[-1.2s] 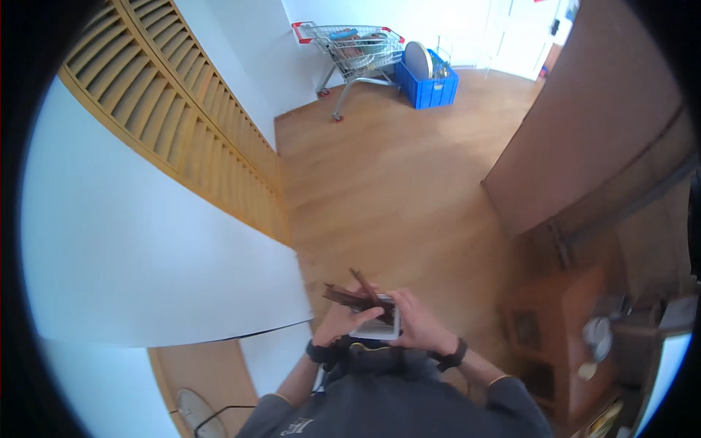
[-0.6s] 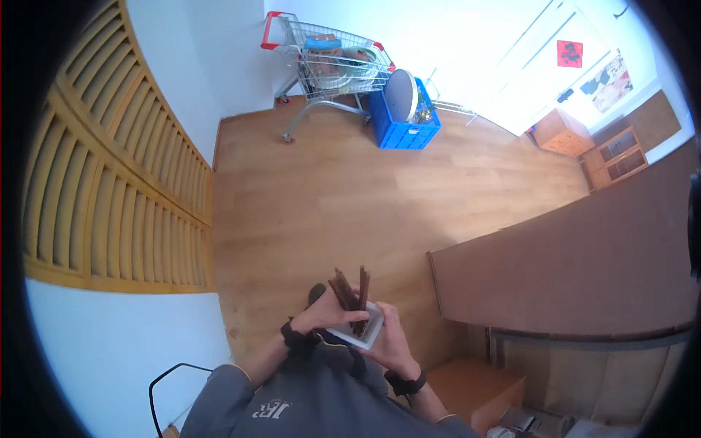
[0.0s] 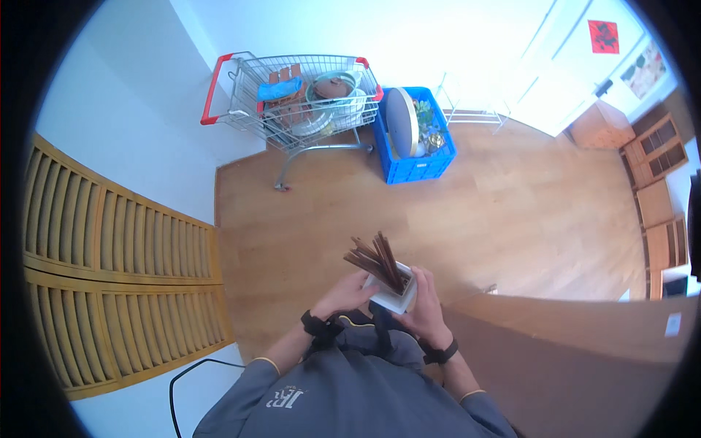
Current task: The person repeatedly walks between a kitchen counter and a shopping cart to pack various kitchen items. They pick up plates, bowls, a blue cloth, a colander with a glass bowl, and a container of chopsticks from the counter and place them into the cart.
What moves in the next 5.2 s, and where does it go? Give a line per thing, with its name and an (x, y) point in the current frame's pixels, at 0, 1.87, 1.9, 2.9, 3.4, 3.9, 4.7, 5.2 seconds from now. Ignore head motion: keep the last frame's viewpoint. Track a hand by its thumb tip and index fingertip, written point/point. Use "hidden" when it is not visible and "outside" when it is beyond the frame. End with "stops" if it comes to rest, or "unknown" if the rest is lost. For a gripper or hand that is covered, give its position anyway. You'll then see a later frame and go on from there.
white container of brown chopsticks: (393, 284) (370, 91) (370, 92) (372, 95) (374, 95) hidden hidden hidden
left hand: (377, 287)/(379, 273) (361, 215)/(362, 219) (361, 214)/(363, 218) (361, 216)/(361, 218) (358, 217)/(360, 220) (361, 244)/(369, 249) (358, 267)/(364, 264) (359, 309)/(365, 308)
right hand: (395, 308)/(415, 267) (376, 98)/(377, 81) (376, 99)/(377, 82) (374, 103)/(379, 85) (378, 105)/(385, 88) (366, 123)/(369, 110) (280, 200)/(281, 198) (262, 262)/(260, 258)

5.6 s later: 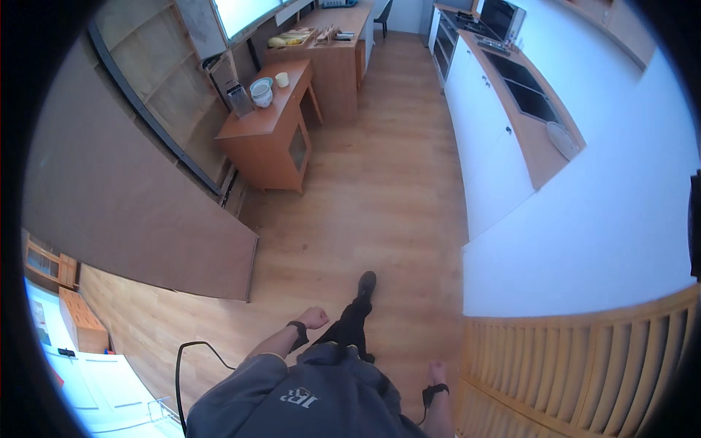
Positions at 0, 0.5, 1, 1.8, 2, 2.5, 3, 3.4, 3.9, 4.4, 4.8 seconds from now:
stack of white bowls: (262, 95) (262, 95) (262, 95) (262, 95) (262, 95) (264, 102) (267, 104) (275, 107) (264, 140) (243, 234) (220, 335)
left hand: (328, 321)/(325, 319) (336, 256)/(332, 260) (327, 234)/(323, 243) (287, 134)/(288, 147) (269, 105)/(271, 121) (267, 107)/(264, 110) (271, 114)/(268, 118) (278, 114)/(277, 124) (269, 146)/(265, 162) (251, 237)/(253, 252) (228, 333)/(237, 348)
right hand: (429, 361)/(433, 362) (436, 323)/(436, 326) (441, 235)/(444, 239) (408, 146)/(411, 150) (383, 131)/(387, 135) (290, 89)/(292, 94) (268, 100)/(266, 106) (277, 106)/(276, 113) (267, 137)/(262, 145) (246, 228)/(239, 240) (220, 327)/(218, 339)

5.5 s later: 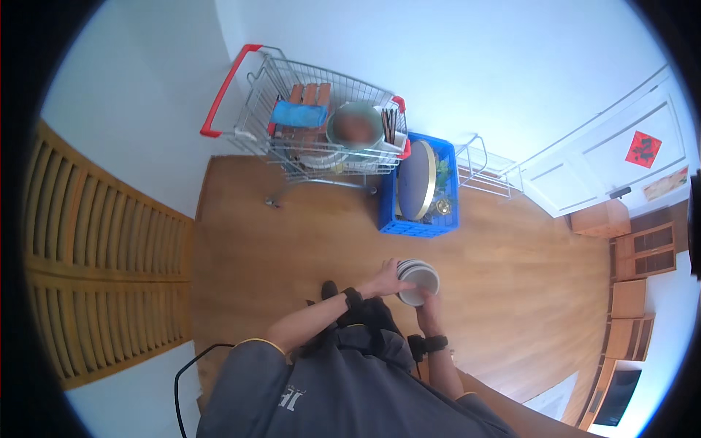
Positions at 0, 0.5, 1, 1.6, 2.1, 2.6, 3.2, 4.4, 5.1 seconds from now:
stack of white bowls: (417, 283) (419, 144) (400, 98) (384, 117) (380, 121) (380, 123) (382, 123) hidden hidden
left hand: (413, 285)/(404, 262) (415, 149)/(401, 132) (397, 102)/(384, 96) (380, 121)/(372, 117) (380, 122)/(368, 123) (378, 125)/(368, 122) (375, 123)/(372, 119) (300, 275)/(302, 279) (323, 333)/(327, 330)
right hand: (421, 288)/(420, 278) (425, 157)/(424, 150) (406, 105)/(405, 101) (389, 125)/(387, 121) (385, 129)/(386, 127) (384, 130)/(389, 130) (383, 134)/(390, 135) (316, 114)/(313, 108) (191, 316)/(189, 316)

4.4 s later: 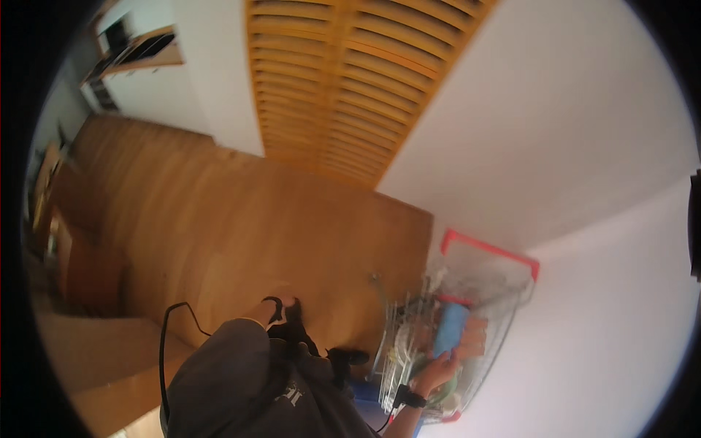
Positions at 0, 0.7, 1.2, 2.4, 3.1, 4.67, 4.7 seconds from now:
left hand: (293, 303)/(289, 302) (236, 301)/(238, 305) (183, 253)/(186, 259) (124, 228)/(127, 233) (92, 169)/(94, 174) (57, 187)/(58, 196) (57, 187)/(58, 196)
right hand: (447, 353)/(455, 349) (272, 187)/(272, 185) (203, 145)/(204, 145) (119, 143)/(121, 143) (106, 116)/(107, 117) (63, 148)/(63, 150) (62, 150)/(62, 151)

